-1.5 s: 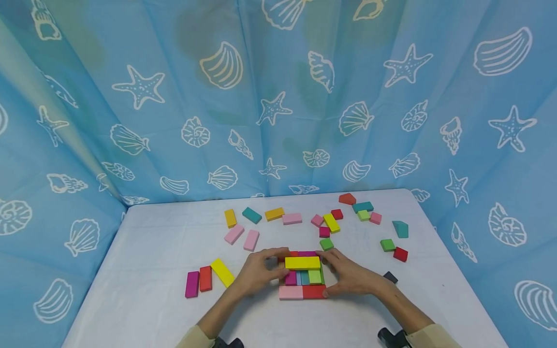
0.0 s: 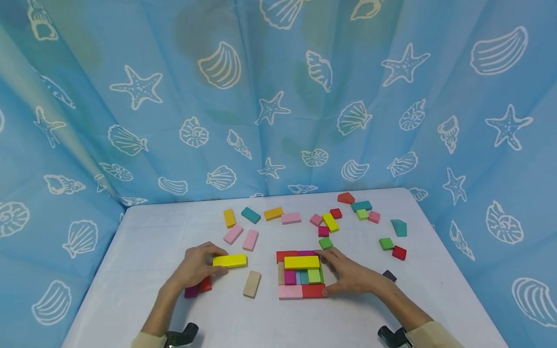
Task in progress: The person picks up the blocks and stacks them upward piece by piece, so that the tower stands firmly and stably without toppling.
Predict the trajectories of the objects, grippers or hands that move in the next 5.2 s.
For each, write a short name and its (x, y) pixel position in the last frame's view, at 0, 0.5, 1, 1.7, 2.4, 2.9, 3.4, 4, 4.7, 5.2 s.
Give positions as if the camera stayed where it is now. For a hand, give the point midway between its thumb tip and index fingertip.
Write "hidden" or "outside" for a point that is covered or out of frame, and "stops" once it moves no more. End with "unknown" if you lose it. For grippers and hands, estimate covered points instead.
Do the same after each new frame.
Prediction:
long yellow block: (230, 261) (275, 264) (304, 274) stops
pink block: (251, 240) (251, 240) (251, 240) (251, 240) (251, 240) (252, 239) (254, 248) (292, 265) stops
left hand: (234, 259) (276, 262) (303, 270) (304, 264) (287, 250) (260, 233) (266, 239) (302, 252) stops

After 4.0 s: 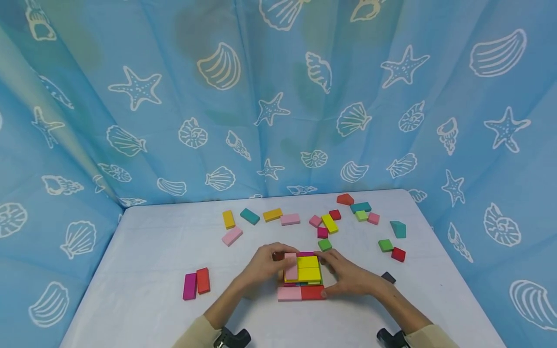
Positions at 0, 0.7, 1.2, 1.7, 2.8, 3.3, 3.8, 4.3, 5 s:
pink block: (231, 236) (231, 236) (231, 236) (231, 236) (253, 234) (311, 263) (308, 262) stops
left hand: (301, 253) (302, 253) (302, 253) (292, 243) (265, 228) (320, 253) (313, 250) stops

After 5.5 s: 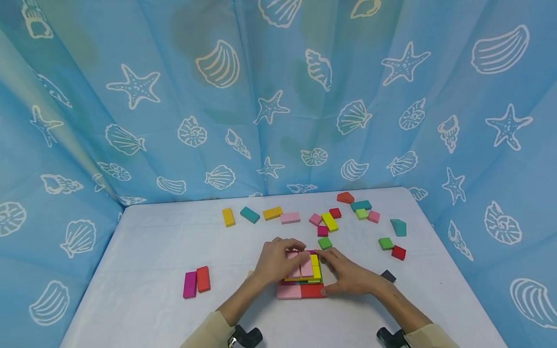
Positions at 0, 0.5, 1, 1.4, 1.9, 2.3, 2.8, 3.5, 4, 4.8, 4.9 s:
orange-yellow block: (272, 213) (272, 213) (281, 215) (300, 250) (299, 253) stops
left hand: (310, 247) (278, 215) (285, 217) (301, 248) (300, 251) (301, 252) (301, 254) (288, 228) (287, 219) stops

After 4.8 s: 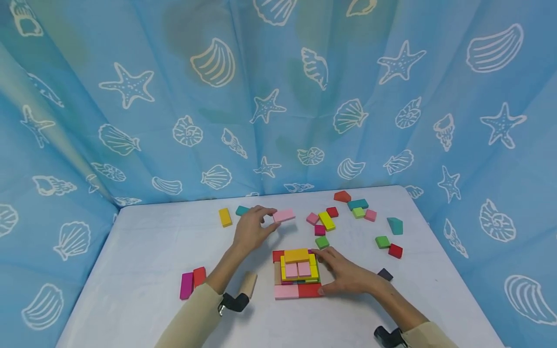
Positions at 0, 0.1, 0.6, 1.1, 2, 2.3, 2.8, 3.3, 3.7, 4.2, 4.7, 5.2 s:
pink block: (284, 216) (286, 218) (297, 265) stops
orange-yellow block: (225, 217) (225, 217) (225, 217) (225, 217) (225, 217) (225, 217) (225, 217) (225, 217) (222, 216) (278, 239) (295, 252) (295, 253)
left hand: (283, 217) (285, 219) (293, 261) (293, 267) (299, 266) (299, 266) (254, 222) (234, 214) (227, 214) (278, 236) (296, 248) (297, 249)

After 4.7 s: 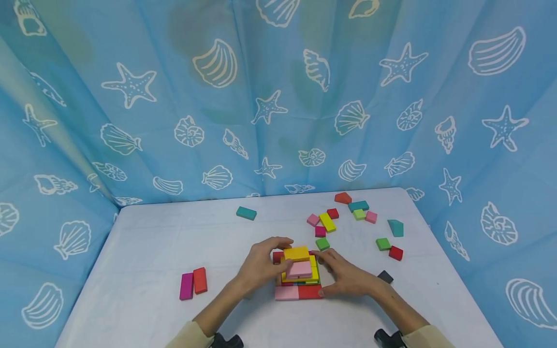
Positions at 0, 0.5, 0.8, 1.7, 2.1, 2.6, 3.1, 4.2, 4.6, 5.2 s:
teal rectangular block: (246, 213) (246, 213) (246, 213) (246, 213) (247, 213) (252, 219) (288, 256) (298, 267) stops
left hand: (297, 249) (297, 250) (297, 250) (266, 221) (253, 211) (257, 216) (290, 254) (302, 267) (302, 266) (271, 264)

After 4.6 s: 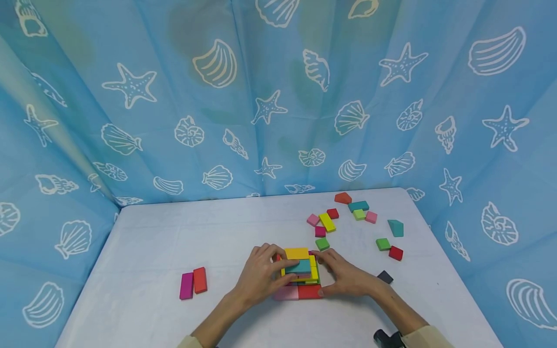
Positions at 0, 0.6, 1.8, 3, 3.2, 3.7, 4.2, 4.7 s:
plain wooden block: hidden hidden (250, 254) (297, 251) stops
left hand: (302, 266) (270, 264) (259, 250) (302, 247) (302, 247) (248, 248) (209, 276) (221, 272)

